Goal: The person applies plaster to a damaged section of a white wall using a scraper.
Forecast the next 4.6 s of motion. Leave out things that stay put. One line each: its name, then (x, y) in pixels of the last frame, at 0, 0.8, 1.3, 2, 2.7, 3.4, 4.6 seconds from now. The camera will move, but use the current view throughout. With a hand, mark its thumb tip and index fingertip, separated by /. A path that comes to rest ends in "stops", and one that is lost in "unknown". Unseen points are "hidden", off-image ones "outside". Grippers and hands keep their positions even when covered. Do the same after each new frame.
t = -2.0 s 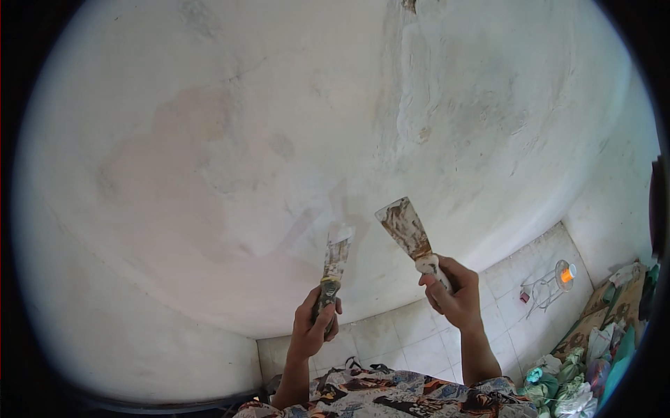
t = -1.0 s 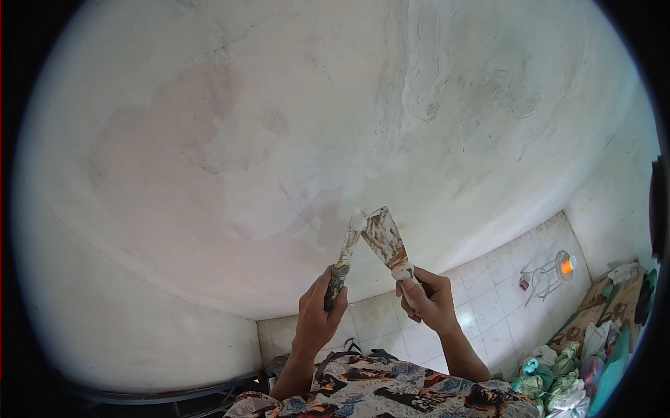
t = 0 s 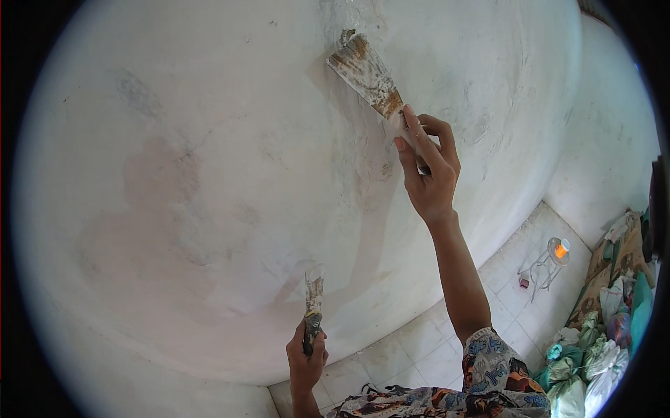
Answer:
wide rusty scraper with white handle: (387, 102) (377, 74) (364, 100) (386, 44) (409, 42) (324, 41) (402, 13)
right hand: (399, 139)/(403, 111) (401, 119)/(399, 80) (387, 136)/(377, 111) (417, 60)/(405, 34) (444, 59)/(432, 35) (360, 63)/(370, 62) (426, 29)/(417, 8)

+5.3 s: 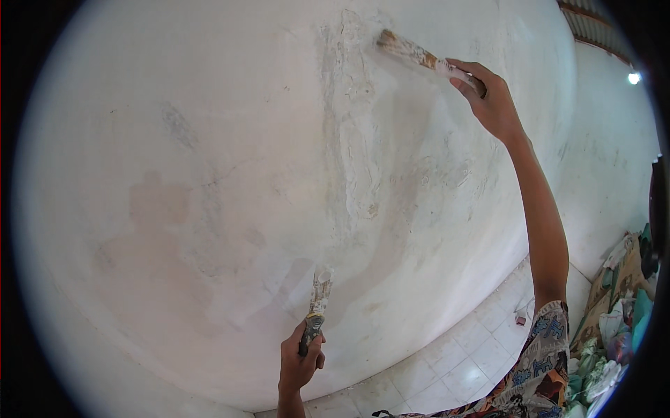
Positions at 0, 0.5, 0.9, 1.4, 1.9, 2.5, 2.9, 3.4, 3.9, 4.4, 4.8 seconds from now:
wide rusty scraper with white handle: (431, 63) (385, 43) (409, 96) (401, 140) (420, 154) (408, 143) (408, 144) (393, 134) (388, 155) (388, 144) (370, 136)
right hand: (455, 81)/(449, 61) (404, 66)/(404, 68) (442, 127)/(425, 107) (425, 176)/(419, 141) (432, 185)/(430, 161) (416, 174)/(415, 151) (415, 176)/(410, 153) (405, 166)/(400, 142) (399, 192)/(397, 163) (399, 181)/(396, 151) (378, 180)/(378, 147)

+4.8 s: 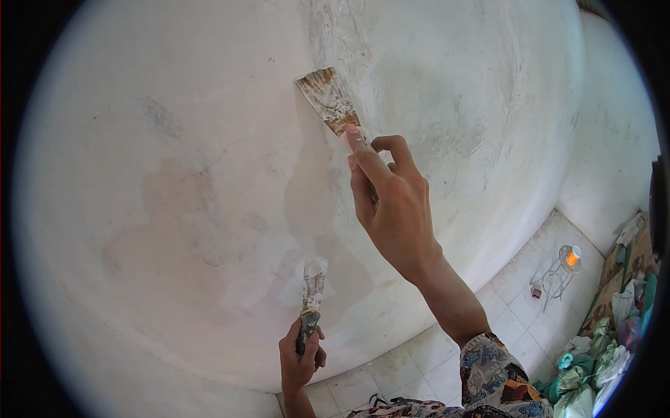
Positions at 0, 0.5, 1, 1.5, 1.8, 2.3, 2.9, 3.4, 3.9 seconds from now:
wide rusty scraper with white handle: (343, 124) (336, 114) (428, 102) (405, 101) (389, 108) (398, 114) (415, 71) (414, 56) (412, 66)
right hand: (357, 172)/(353, 135) (347, 156)/(344, 124) (433, 130)/(436, 112) (425, 113)/(412, 129) (405, 118)/(394, 133) (413, 124)/(405, 141) (434, 73)/(443, 75) (434, 58)/(446, 50) (426, 69)/(442, 67)

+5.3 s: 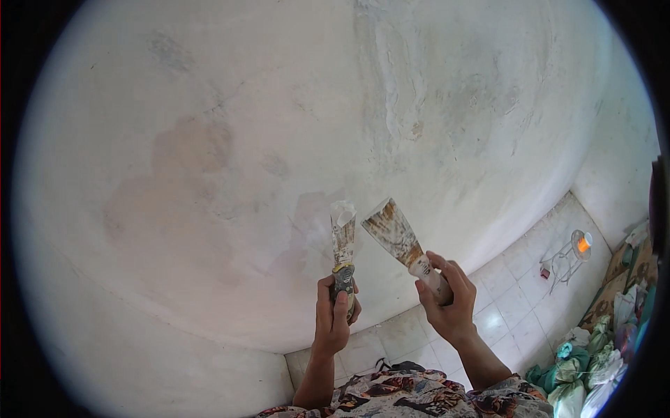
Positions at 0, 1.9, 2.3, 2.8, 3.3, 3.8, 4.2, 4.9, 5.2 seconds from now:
wide rusty scraper with white handle: (411, 255) outside outside outside outside (401, 2) outside outside outside
right hand: (420, 285)/(429, 254) (436, 1)/outside (426, 17)/outside outside outside (440, 29)/(451, 44) outside outside outside

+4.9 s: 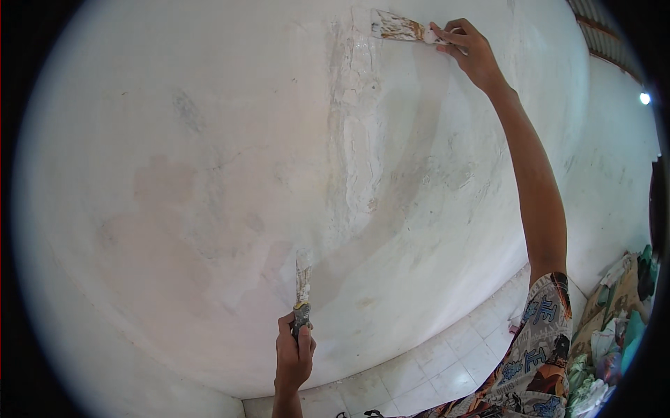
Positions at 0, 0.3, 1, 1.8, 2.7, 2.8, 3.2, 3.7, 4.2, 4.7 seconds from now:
wide rusty scraper with white handle: (418, 32) (425, 37) (385, 42) (374, 87) (428, 58) (432, 59) (448, 70) (381, 52) (382, 116) (425, 101)
right hand: (442, 48)/(430, 27) (449, 57)/(437, 31) (408, 57)/(407, 47) (410, 114)/(413, 121) (450, 75)/(443, 52) (452, 78)/(447, 56) (469, 92)/(462, 72) (396, 60)/(405, 63) (407, 140)/(413, 152) (449, 120)/(447, 107)

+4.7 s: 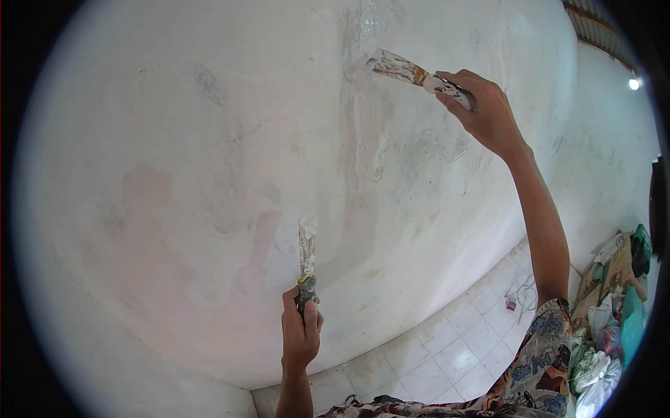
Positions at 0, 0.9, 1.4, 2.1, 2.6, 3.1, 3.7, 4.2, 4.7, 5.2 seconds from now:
wide rusty scraper with white handle: (422, 77) (442, 72) (384, 66) (382, 119) (427, 81) (413, 63) (430, 59) (382, 84) (387, 140) (390, 96)
right hand: (446, 96)/(444, 83) (460, 94)/(456, 73) (413, 86)/(414, 86) (409, 140)/(414, 145) (450, 97)/(446, 76) (435, 72)/(423, 52) (456, 78)/(454, 62) (412, 110)/(416, 111) (413, 158)/(411, 147) (414, 118)/(408, 107)

